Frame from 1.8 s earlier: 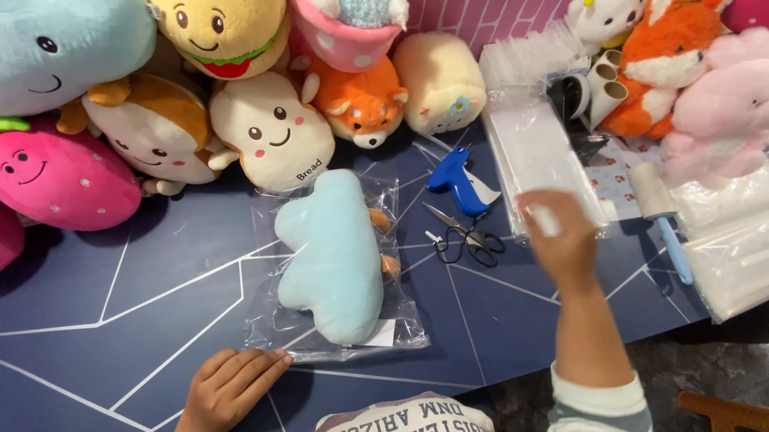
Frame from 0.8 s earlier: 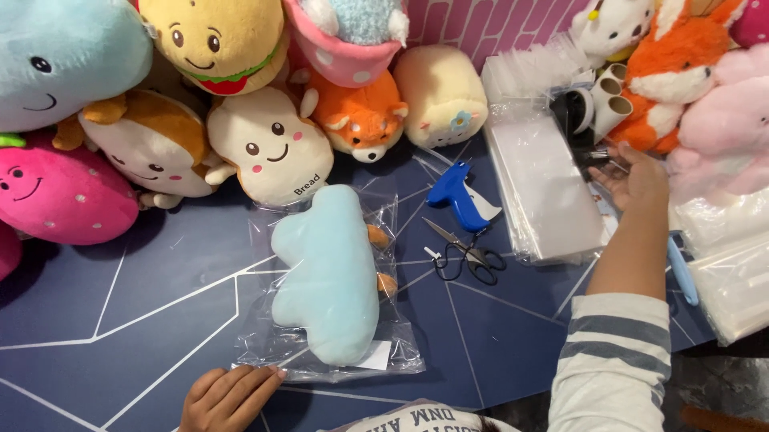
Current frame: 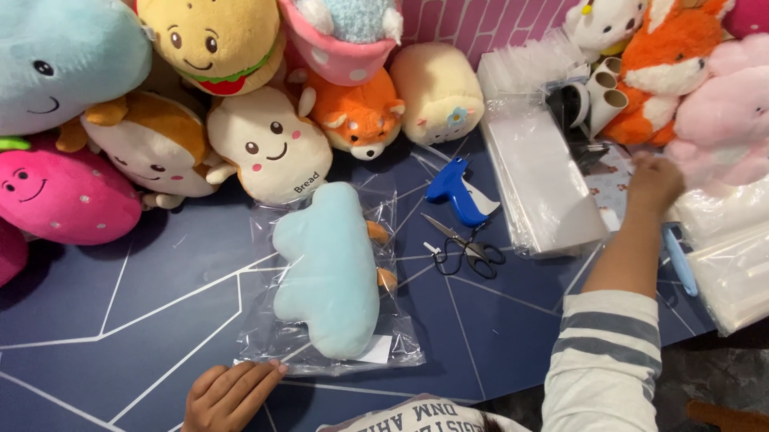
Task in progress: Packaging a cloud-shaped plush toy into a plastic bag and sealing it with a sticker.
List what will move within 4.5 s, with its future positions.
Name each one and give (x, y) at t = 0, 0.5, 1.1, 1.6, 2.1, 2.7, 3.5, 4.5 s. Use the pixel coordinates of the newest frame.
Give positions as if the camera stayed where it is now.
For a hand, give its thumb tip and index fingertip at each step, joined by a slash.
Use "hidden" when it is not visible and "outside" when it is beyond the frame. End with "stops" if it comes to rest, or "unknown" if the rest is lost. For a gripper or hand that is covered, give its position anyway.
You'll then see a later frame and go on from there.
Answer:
small piece of clear tape: (627, 156) (311, 341) (277, 370) (276, 369) (281, 365) hidden hidden hidden
left hand: (266, 395)/(281, 366) (260, 376)/(274, 377) (260, 381)/(265, 383) (260, 381)/(253, 397) (266, 379)/(259, 391) (271, 370)/(275, 377) (270, 370)/(255, 393) (364, 369)/(381, 365)
right hand: (648, 160)/(631, 159) (324, 342)/(312, 338) (281, 363)/(276, 351) (282, 360)/(288, 355) (280, 359)/(303, 358) (340, 355)/(363, 346) (392, 371)/(394, 376) (413, 353)/(413, 351)

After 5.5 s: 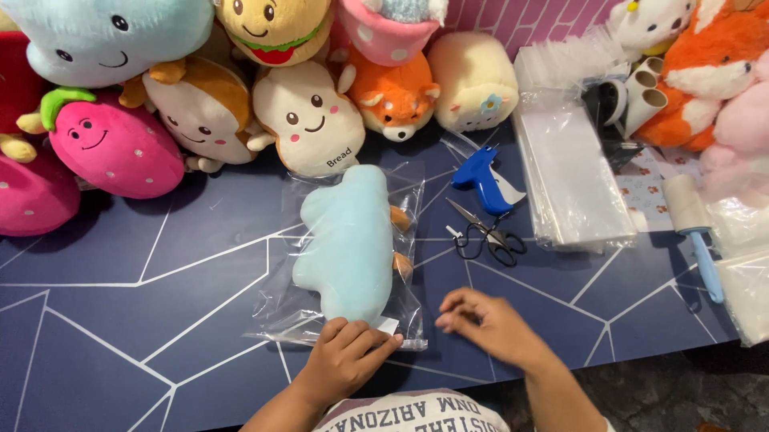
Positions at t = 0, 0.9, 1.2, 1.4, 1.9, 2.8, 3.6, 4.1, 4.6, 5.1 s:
blue cloud plush in clear plastic bag: (348, 247) (348, 247) (348, 247) (348, 247) (348, 247) (346, 246) (345, 250) (346, 257) (339, 252) (330, 286)
small piece of clear tape: hidden hidden (629, 147) (629, 148) (637, 154) (397, 338) (399, 346) hidden hidden hidden
left hand: (391, 338)/(396, 338) (392, 338)/(395, 339) (390, 335)/(396, 337) (392, 337)/(398, 337) (383, 339)/(396, 336) (386, 340)/(383, 344) (382, 347)/(387, 347) (300, 307)/(312, 278) (369, 166)/(356, 120) (229, 366)/(237, 391)
right hand: (442, 323)/(439, 314) (632, 135)/(628, 139) (641, 148)/(643, 145) (631, 153)/(629, 157) (651, 148)/(651, 153) (401, 338)/(387, 282) (403, 347)/(402, 348) (384, 344)/(398, 288) (391, 247)/(401, 201) (419, 231)/(439, 230)

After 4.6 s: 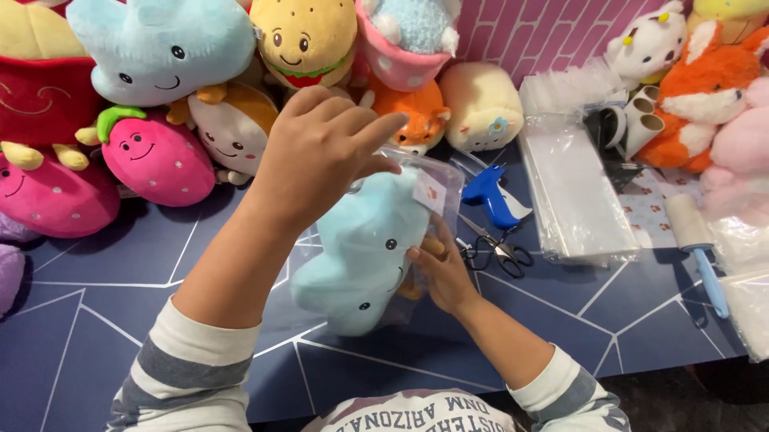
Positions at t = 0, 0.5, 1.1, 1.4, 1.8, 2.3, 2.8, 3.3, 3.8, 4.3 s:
blue cloud plush in clear plastic bag: (361, 254) (348, 290) (341, 284) (361, 275) (368, 272) (360, 277) (63, 340) outside outside hidden
left hand: (395, 172)/(388, 129) (252, 361)/(257, 387) (296, 339)/(282, 315) (263, 254)/(291, 255) (259, 225)/(285, 234) (322, 313)/(304, 269) (38, 412)/outside outside outside unknown
right hand: (409, 250)/(419, 209) (434, 237)/(453, 238) (401, 247)/(388, 202) (443, 216)/(430, 220) (463, 218)/(452, 227) (454, 214)/(443, 218) (441, 219)/(431, 212) (441, 222)/(431, 216) (438, 223)/(428, 217) (432, 225)/(423, 219)

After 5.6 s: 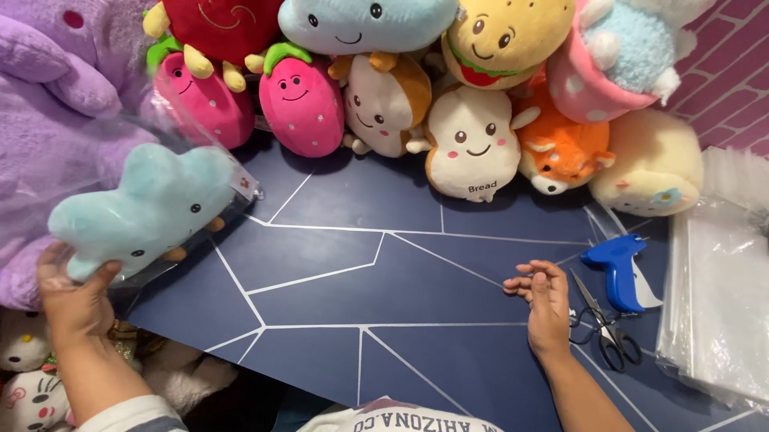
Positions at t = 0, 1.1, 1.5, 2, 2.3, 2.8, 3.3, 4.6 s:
blue cloud plush in clear plastic bag: (147, 206) (167, 182) stops
left hand: (117, 263)/(62, 240) (142, 235)/(53, 214) (153, 217)/(43, 228) (378, 225)/(356, 187) (434, 293)/(435, 248) (415, 241)/(413, 206) (372, 184)/(340, 157) (165, 323)/(168, 287)
right hand: (541, 275)/(533, 265) (539, 274)/(529, 264) (539, 275)/(529, 264) (534, 276)/(525, 266) (471, 294)/(475, 268) (422, 318)/(430, 269) (422, 318)/(429, 269) (462, 364)/(480, 312)

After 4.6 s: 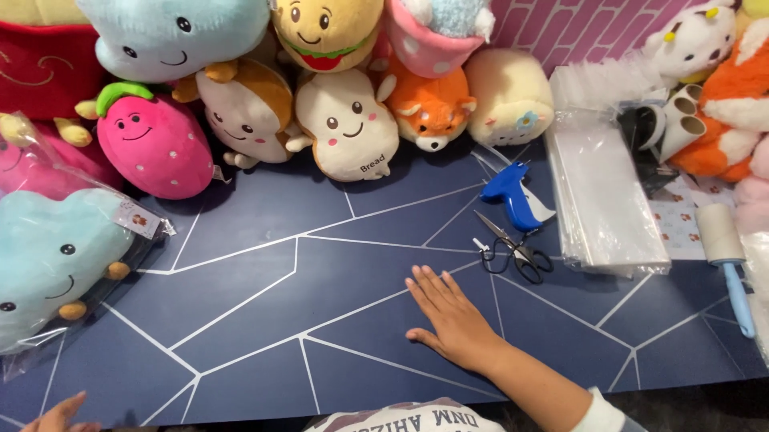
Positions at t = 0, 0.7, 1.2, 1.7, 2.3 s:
black-handled scissors: (517, 250) (517, 250) (520, 247) (534, 224) (524, 229)
left hand: (99, 415)/(90, 376) (338, 301)/(332, 261) (389, 293)/(392, 256) (384, 267)/(385, 243) (340, 242)/(355, 239)
right hand: (408, 331)/(408, 278) (651, 405)/(664, 364) (481, 299)/(478, 271) (503, 223)/(501, 207) (461, 216)/(447, 214)

